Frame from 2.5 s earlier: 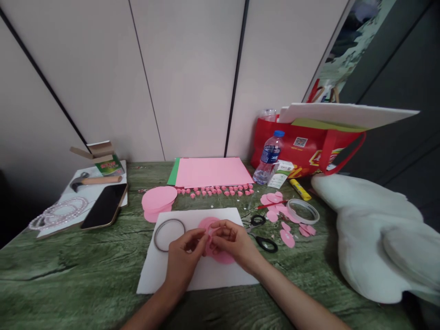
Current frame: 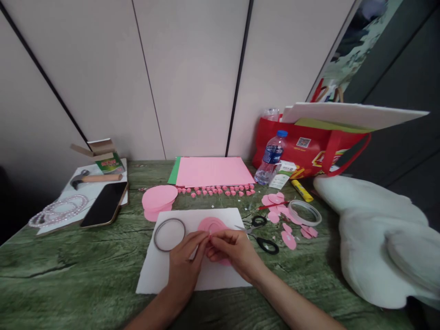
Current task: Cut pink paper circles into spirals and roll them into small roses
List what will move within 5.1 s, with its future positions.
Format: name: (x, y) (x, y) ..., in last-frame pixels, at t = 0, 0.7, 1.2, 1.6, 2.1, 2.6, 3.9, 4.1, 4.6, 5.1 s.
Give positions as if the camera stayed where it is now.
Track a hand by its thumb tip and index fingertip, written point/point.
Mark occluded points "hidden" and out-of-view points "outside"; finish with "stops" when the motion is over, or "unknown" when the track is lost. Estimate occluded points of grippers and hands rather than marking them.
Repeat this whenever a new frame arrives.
small rolled pink paper rose: (209, 237) (212, 238) (210, 239) (209, 241) (210, 241) (213, 239) (212, 238) (214, 238) (213, 240) (178, 214)
left hand: (205, 241)/(212, 236) (211, 245)/(213, 231) (209, 245)/(210, 230) (209, 245)/(206, 228) (208, 245)/(205, 224) (210, 243)/(203, 221) (212, 243)/(217, 230) (212, 245)/(221, 237) (210, 247)/(221, 237) (179, 218)/(183, 210)
right hand: (213, 239)/(208, 242) (213, 238)/(215, 244) (210, 241)/(214, 244) (208, 245)/(212, 247) (212, 246)/(213, 247) (213, 238)/(217, 243) (212, 244)/(217, 245) (212, 243)/(218, 246) (211, 245)/(217, 248) (216, 241)/(206, 242)

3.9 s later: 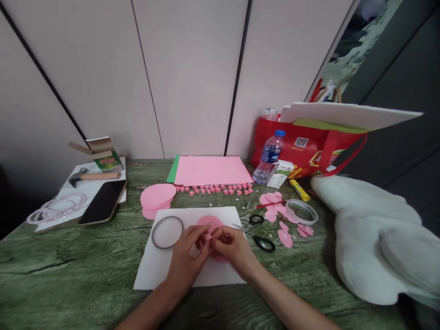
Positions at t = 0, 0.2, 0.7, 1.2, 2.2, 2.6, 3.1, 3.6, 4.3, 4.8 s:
small rolled pink paper rose: (209, 236) (211, 236) (210, 238) (175, 212) (163, 203) (158, 203) (157, 203) (165, 207) (191, 220) (199, 226)
thin roll of tape: (167, 232) (167, 232) (167, 232) (169, 233) (155, 237) (149, 239) (149, 240) (161, 247) stops
black-handled scissors: (255, 232) (255, 232) (255, 232) (255, 232) (235, 229) (186, 242) (184, 243) (198, 231) (239, 230) (238, 230)
left hand: (208, 240)/(214, 228) (209, 242)/(217, 234) (207, 244)/(217, 235) (176, 216)/(181, 208) (165, 206)/(166, 198) (160, 205)/(161, 196) (159, 205)/(159, 196) (170, 210)/(171, 202) (191, 222)/(195, 215) (200, 229)/(206, 222)
right hand: (209, 242)/(213, 243) (209, 240)/(215, 244) (208, 242)/(213, 245) (213, 238)/(203, 239) (244, 239)/(229, 225) (186, 262)/(177, 234) (182, 256)/(174, 242) (199, 239)/(190, 222) (236, 222)/(231, 226) (231, 223)/(232, 228)

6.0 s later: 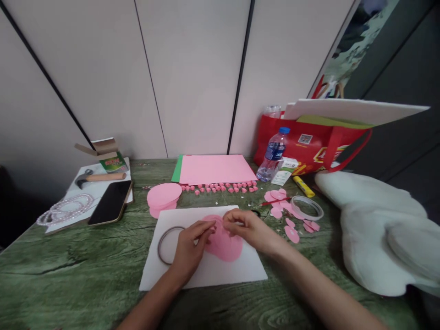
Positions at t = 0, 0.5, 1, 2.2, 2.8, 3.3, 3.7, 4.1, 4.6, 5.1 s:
small rolled pink paper rose: (213, 226) (212, 226) (215, 229) (218, 230) (217, 229) (218, 232) stops
left hand: (212, 231)/(220, 222) (213, 229)/(216, 220) (216, 233)/(219, 224) (214, 234)/(224, 229) (213, 232)/(223, 226) (214, 233)/(226, 228) stops
right hand: (223, 223)/(228, 232) (214, 227)/(217, 234) (219, 230)/(218, 237) (219, 231)/(224, 227) (219, 228)/(222, 231) (220, 231)/(217, 237) (220, 233)/(217, 240) (221, 235)/(218, 240) stops

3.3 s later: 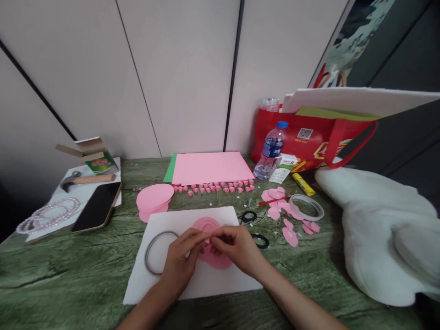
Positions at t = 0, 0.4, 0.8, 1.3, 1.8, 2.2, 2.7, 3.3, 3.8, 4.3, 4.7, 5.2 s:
small rolled pink paper rose: (208, 240) (208, 241) (208, 241) (208, 242) (208, 242) (210, 243) (208, 242) (199, 233) (203, 238) stops
left hand: (204, 241)/(216, 236) (205, 242)/(217, 236) (205, 243)/(216, 237) (204, 243)/(216, 238) (205, 244)/(217, 238) (207, 244)/(218, 238) (207, 243)/(216, 238) (200, 237)/(203, 228) (205, 243)/(210, 232) (207, 243)/(212, 234) (207, 242)/(210, 235) (207, 243)/(209, 238)
right hand: (210, 239)/(207, 245) (210, 241)/(207, 248) (211, 242)/(208, 248) (212, 243)/(208, 250) (212, 244)/(208, 251) (212, 245)/(208, 252) (210, 242)/(210, 249) (203, 292)/(211, 281) (212, 242)/(209, 245) (211, 240)/(211, 239) (211, 246)/(203, 240) (208, 248)/(201, 241)

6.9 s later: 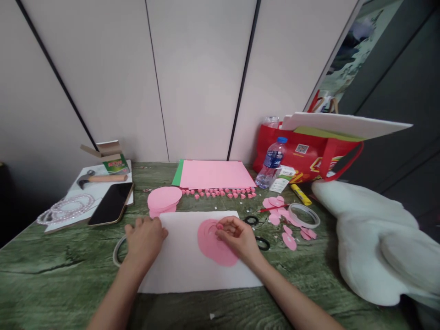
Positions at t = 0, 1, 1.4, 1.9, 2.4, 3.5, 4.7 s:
small rolled pink paper rose: (219, 227) (217, 237) (216, 234) (217, 234) (218, 231) (214, 237) (211, 237)
white foam board: (199, 250) (221, 253) stops
left hand: (160, 229)/(155, 229) (213, 240)/(220, 240) (212, 237)/(217, 235) (211, 236)/(217, 238) (213, 236)/(222, 235) (217, 234)/(218, 242) (213, 232)/(214, 239)
right hand: (218, 232)/(220, 226) (213, 247)/(217, 238) (218, 237)/(217, 232) (220, 230)/(218, 233) (217, 236)/(219, 232) (221, 243)/(213, 244) (220, 245)/(212, 247)

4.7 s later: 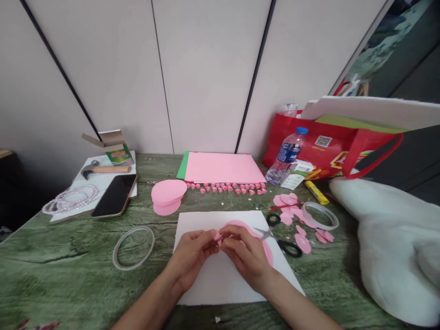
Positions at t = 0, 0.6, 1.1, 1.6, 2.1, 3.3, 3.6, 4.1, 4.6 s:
small rolled pink paper rose: (218, 237) (219, 239) (222, 238) (222, 232) (223, 231) (221, 232) (220, 232) (195, 217) (187, 220)
left hand: (219, 232)/(221, 240) (222, 232)/(223, 240) (223, 239)/(223, 247) (221, 241)/(228, 236) (220, 237)/(222, 231) (222, 237)/(223, 232) (222, 238)/(224, 233) (180, 219)/(181, 213) (181, 222)/(182, 212)
right hand: (227, 245)/(219, 248) (226, 245)/(218, 246) (222, 244)/(224, 236) (226, 233)/(224, 229) (228, 235)/(226, 229) (225, 236)/(224, 231) (224, 234)/(222, 233) (193, 215)/(193, 218) (191, 215)/(187, 216)

